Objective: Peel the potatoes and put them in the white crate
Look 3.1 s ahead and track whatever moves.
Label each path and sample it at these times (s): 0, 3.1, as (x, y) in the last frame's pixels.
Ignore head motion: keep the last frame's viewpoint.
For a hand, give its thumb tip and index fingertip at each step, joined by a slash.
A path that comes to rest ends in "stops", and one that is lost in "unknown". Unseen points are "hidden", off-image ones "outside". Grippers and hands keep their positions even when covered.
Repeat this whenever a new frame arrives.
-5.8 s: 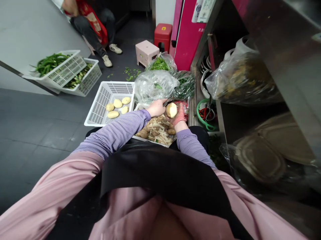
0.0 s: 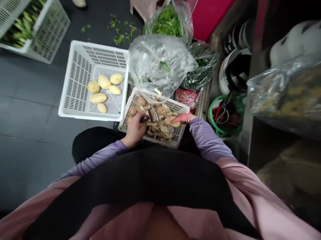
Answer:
metal vegetable peeler: (152, 115) (156, 108)
plump potato: (172, 121) (181, 136)
left hand: (144, 122)/(146, 117) (148, 113)/(152, 109)
right hand: (170, 122)/(170, 118) (178, 154)/(177, 138)

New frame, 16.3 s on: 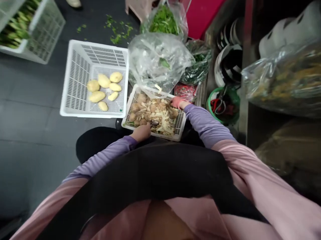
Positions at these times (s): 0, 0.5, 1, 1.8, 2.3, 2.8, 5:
metal vegetable peeler: (153, 124) (150, 129) (154, 108) (173, 108) (174, 106) (172, 102) (187, 98)
tapered potato: hidden (172, 113) (174, 115) (180, 122) (183, 118) (186, 117) hidden
left hand: (149, 130)/(149, 127) (149, 131)/(150, 128) (149, 114)/(150, 110) (168, 102)/(167, 105) (171, 95)/(169, 97) (168, 98)/(167, 98) (185, 108)/(185, 105)

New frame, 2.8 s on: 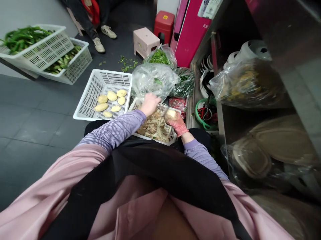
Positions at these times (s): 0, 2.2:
metal vegetable peeler: (161, 107) (172, 102)
left hand: (158, 103)/(158, 104) (170, 109)/(171, 108)

